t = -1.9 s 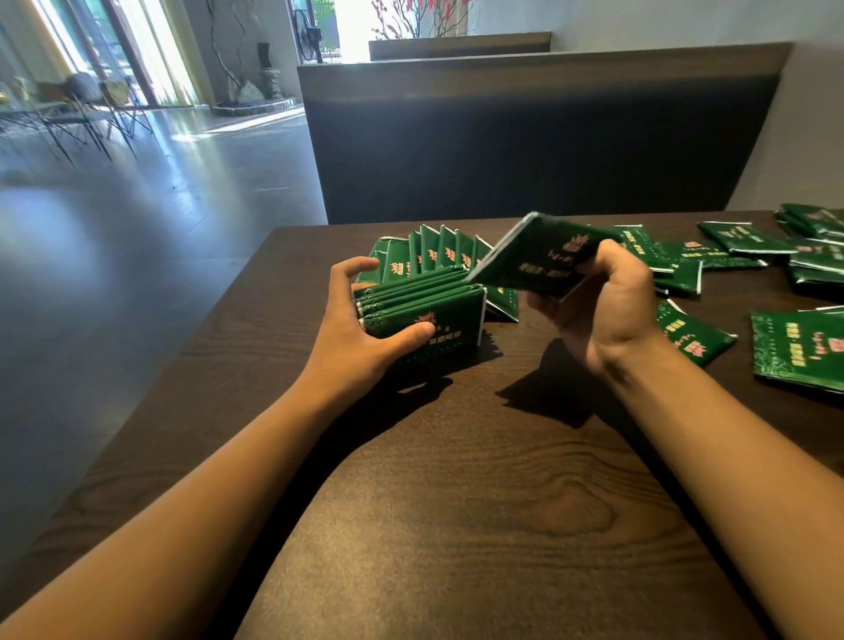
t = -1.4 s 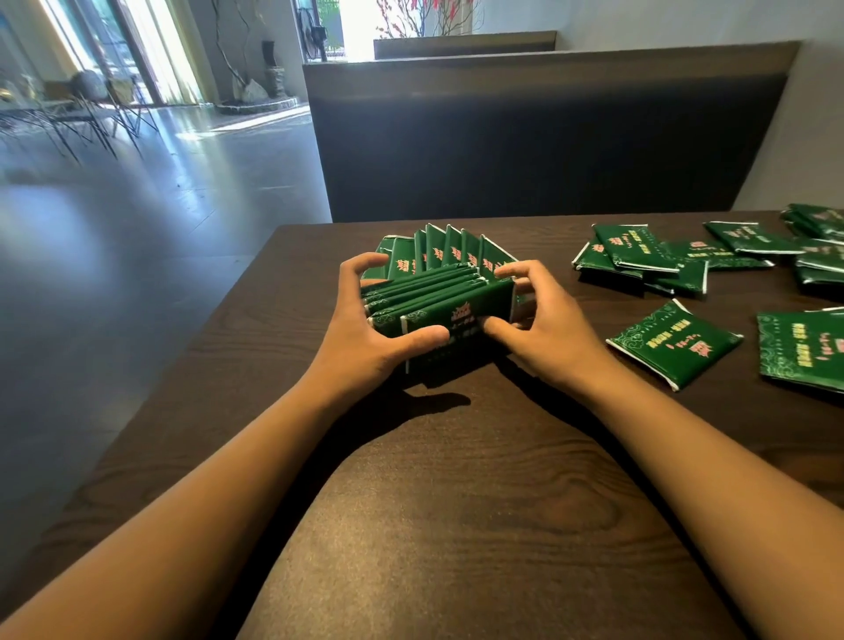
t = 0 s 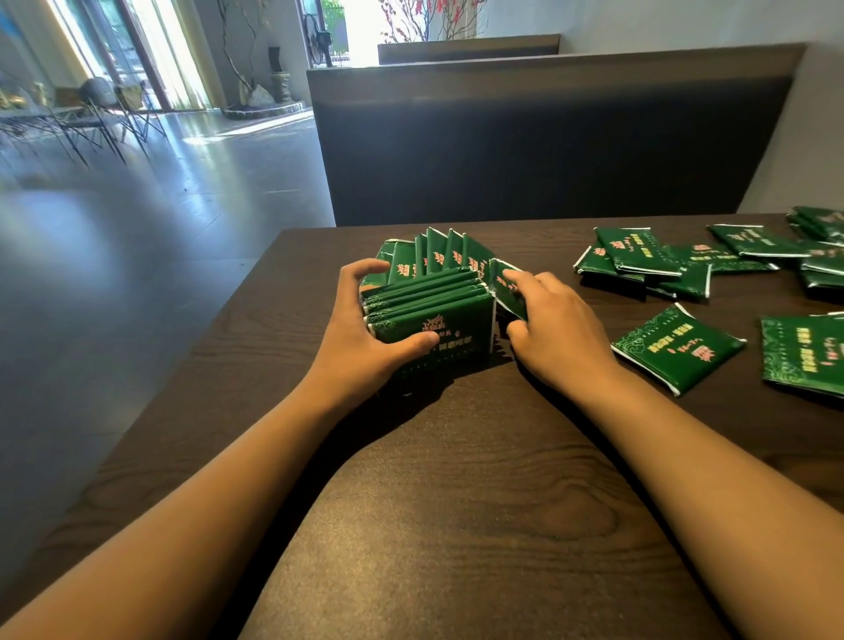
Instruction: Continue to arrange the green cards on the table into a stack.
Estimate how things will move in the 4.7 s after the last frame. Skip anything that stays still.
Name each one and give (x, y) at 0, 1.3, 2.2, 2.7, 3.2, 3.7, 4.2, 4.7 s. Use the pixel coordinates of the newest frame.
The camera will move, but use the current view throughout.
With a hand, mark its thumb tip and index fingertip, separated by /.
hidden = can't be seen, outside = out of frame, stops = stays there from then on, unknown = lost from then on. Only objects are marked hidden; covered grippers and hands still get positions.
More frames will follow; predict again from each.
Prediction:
green card: (509, 288) (448, 335) (438, 336) (444, 339) (447, 347) (444, 346) (429, 360) hidden
green card: (479, 259) (479, 259) (479, 259) (479, 259) (510, 290) (560, 250) (503, 302) (456, 341)
left hand: (434, 339)/(392, 267) (443, 340)/(392, 266) (438, 343)/(398, 265) (435, 346)/(395, 263) (444, 348)/(397, 262) (444, 345)/(397, 263) (447, 330)/(394, 264) (451, 357)/(404, 263)
right hand: (517, 318)/(506, 266) (483, 334)/(486, 298) (483, 318)/(477, 243) (497, 335)/(494, 264) (503, 321)/(505, 261) (573, 262)/(568, 249) (525, 293)/(519, 287) (469, 366)/(478, 262)

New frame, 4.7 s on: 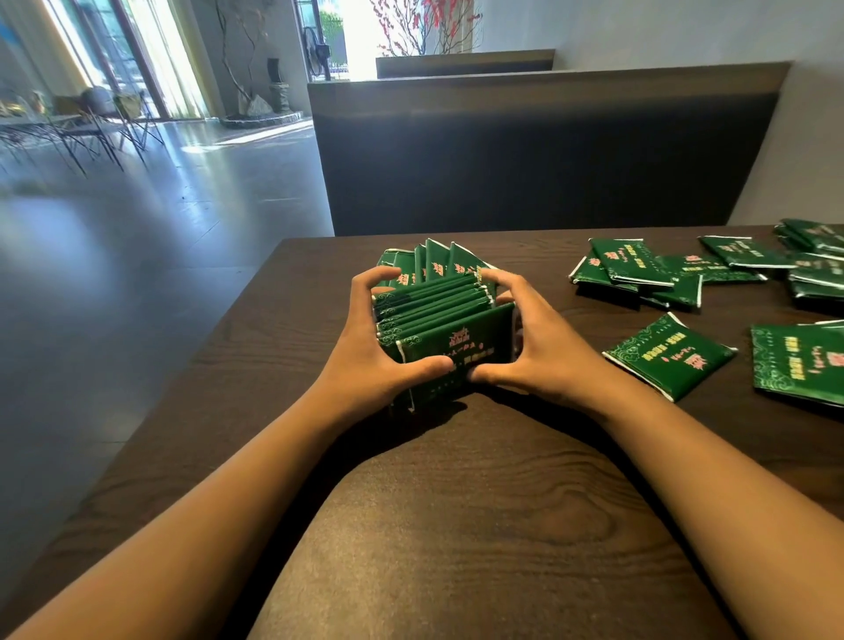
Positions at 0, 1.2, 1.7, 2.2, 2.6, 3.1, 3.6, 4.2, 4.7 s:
stack of green cards: (438, 319) (418, 327) (436, 334) (442, 335) (419, 324) (429, 318) (430, 328) (424, 332) (433, 333)
green card: (459, 351) (415, 352) (438, 358) (446, 356) (430, 355) hidden hidden hidden hidden
green card: (468, 261) (489, 291) (523, 283) (537, 257) (500, 295) (449, 344) (436, 355) (430, 358) (438, 362)
green card: hidden hidden hidden hidden hidden (478, 273) (478, 273) (488, 295) (508, 287)
left hand: (451, 366)/(405, 274) (412, 358)/(384, 260) (440, 366)/(407, 270) (441, 368)/(413, 278) (432, 356)/(394, 271) (443, 365)/(397, 265) (427, 360)/(394, 268) (424, 370)/(393, 267) (435, 371)/(404, 271)
right hand: (468, 374)/(477, 273) (483, 320)/(486, 274) (543, 296)/(532, 287) (564, 257)/(565, 255) (526, 278)/(512, 275) (478, 350)/(504, 312) (507, 264)/(505, 272) (478, 325)/(483, 277) (511, 316)/(494, 292)

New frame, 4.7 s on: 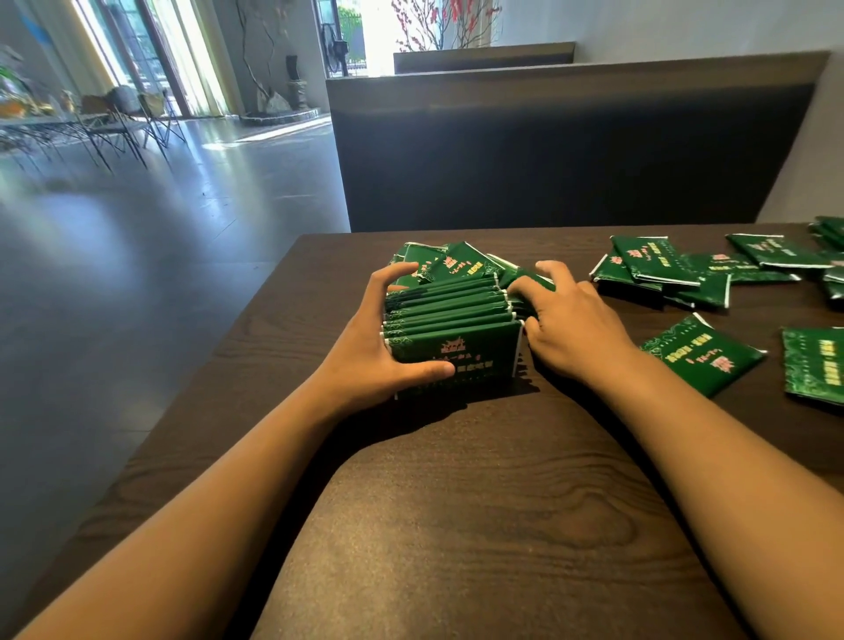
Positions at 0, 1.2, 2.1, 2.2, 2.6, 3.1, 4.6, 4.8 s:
stack of green cards: (451, 330) (441, 323) (445, 320) (450, 324) (451, 332) (373, 268) (431, 319) (422, 313)
green card: (527, 284) (553, 272) (457, 353) (462, 359) (458, 359) (383, 284) (436, 343) (429, 335)
green card: hidden hidden hidden hidden hidden (467, 267) (537, 252) (545, 247)
left hand: (453, 368)/(422, 267) (451, 362)/(410, 262) (438, 363)/(405, 259) (447, 369)/(409, 258) (444, 372)/(417, 262) (372, 300)/(321, 226) (421, 354)/(399, 262) (418, 346)/(390, 259)
right hand: (530, 313)/(512, 289) (585, 253)/(585, 255) (504, 277)/(520, 292) (518, 265)/(524, 294) (512, 275)/(517, 309) (482, 312)/(481, 284) (582, 248)/(568, 237) (598, 247)/(587, 234)

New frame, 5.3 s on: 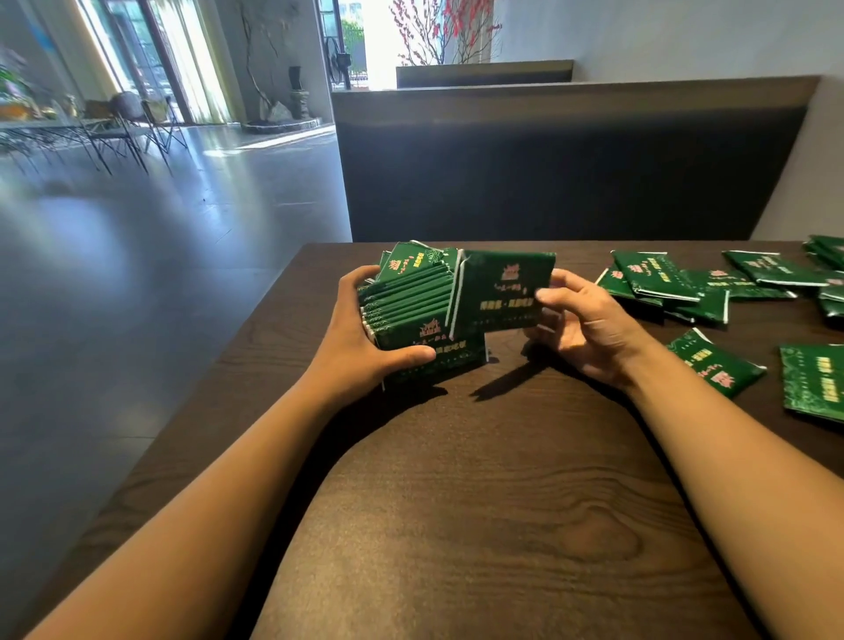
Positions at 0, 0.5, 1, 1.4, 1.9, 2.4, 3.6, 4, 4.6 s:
stack of green cards: (417, 323) (427, 320) (445, 337) (411, 309) (319, 268) (355, 280) (405, 304) (417, 311) (456, 341)
green card: (501, 292) (447, 348) (452, 371) (418, 332) (329, 274) (366, 295) (391, 347) hidden hidden
green card: hidden hidden hidden hidden (398, 283) (452, 295) (464, 330) (439, 338) (464, 373)
left hand: (432, 355)/(386, 269) (439, 367)/(393, 266) (437, 386)/(417, 282) (407, 337)/(370, 258) (326, 289)/(267, 254) (365, 307)/(304, 249) (424, 362)/(370, 264) (419, 361)/(373, 261) (454, 396)/(410, 261)
right hand: (532, 297)/(526, 279) (483, 338)/(494, 324) (484, 266)/(459, 271) (498, 262)/(476, 268) (395, 313)/(401, 259) (473, 311)/(455, 289) (473, 329)/(478, 296) (443, 322)/(469, 265) (504, 262)/(464, 271)

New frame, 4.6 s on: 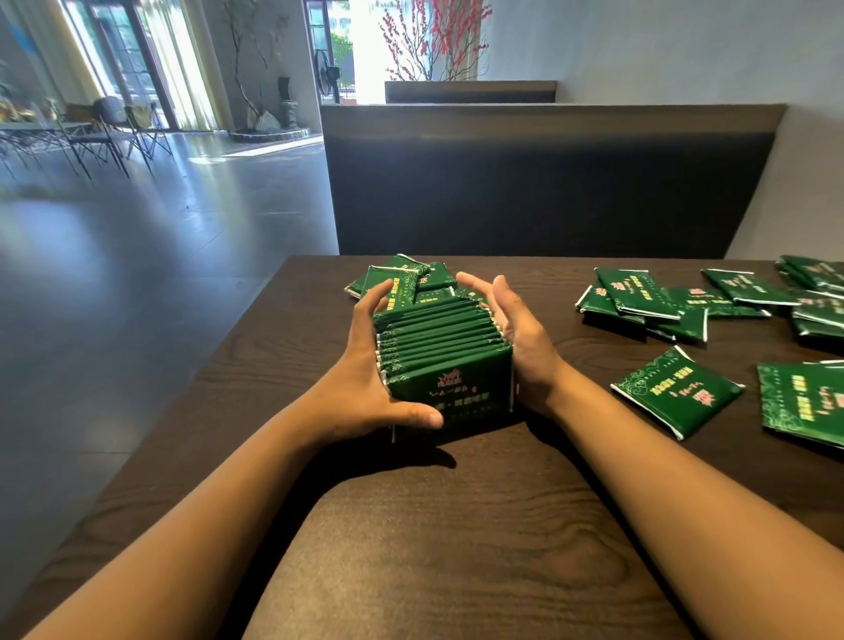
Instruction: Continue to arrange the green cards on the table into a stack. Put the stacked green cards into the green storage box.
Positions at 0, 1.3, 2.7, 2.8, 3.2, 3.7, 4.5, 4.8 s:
stack of green cards: (443, 359) (429, 356) outside outside outside outside outside outside
green card: (451, 392) (431, 391) hidden hidden hidden hidden hidden hidden
left hand: (441, 416)/(397, 279) (420, 416)/(383, 282) unknown
right hand: (491, 280)/(451, 288) (448, 413)/(455, 280) outside unknown

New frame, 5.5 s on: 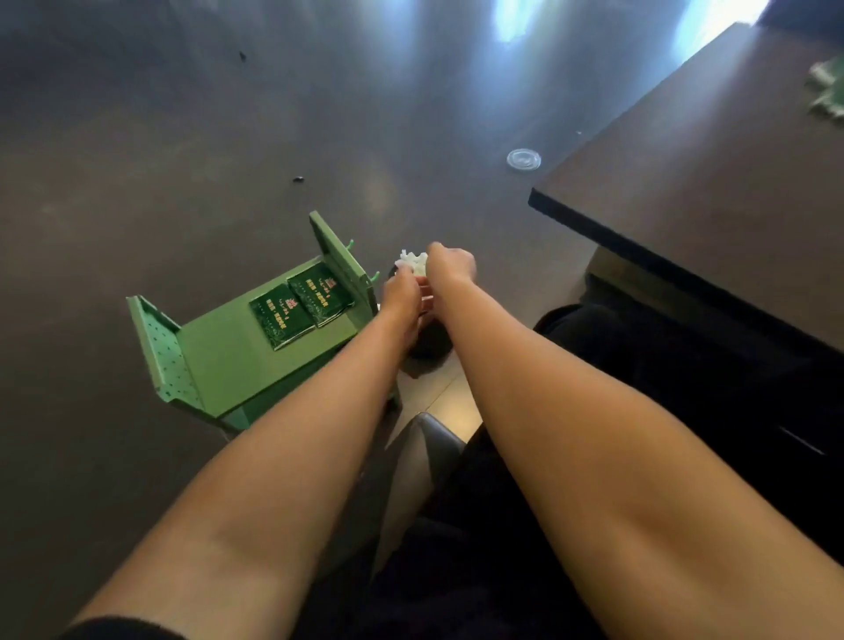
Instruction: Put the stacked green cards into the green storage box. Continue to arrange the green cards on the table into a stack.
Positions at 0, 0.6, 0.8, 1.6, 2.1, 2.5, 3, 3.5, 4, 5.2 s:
green card: hidden outside outside outside outside (828, 56) (835, 58) outside hidden hidden
left hand: (408, 272)/(432, 284) (687, 27)/(693, 47) (816, 69)/(818, 65) outside (823, 39)/(834, 0) (785, 71)/(786, 21) (778, 65)/(793, 38) outside (829, 86)/outside (810, 75)/(817, 49)
right hand: (433, 258)/(424, 266) (798, 10)/(786, 19) outside outside outside outside outside outside outside outside

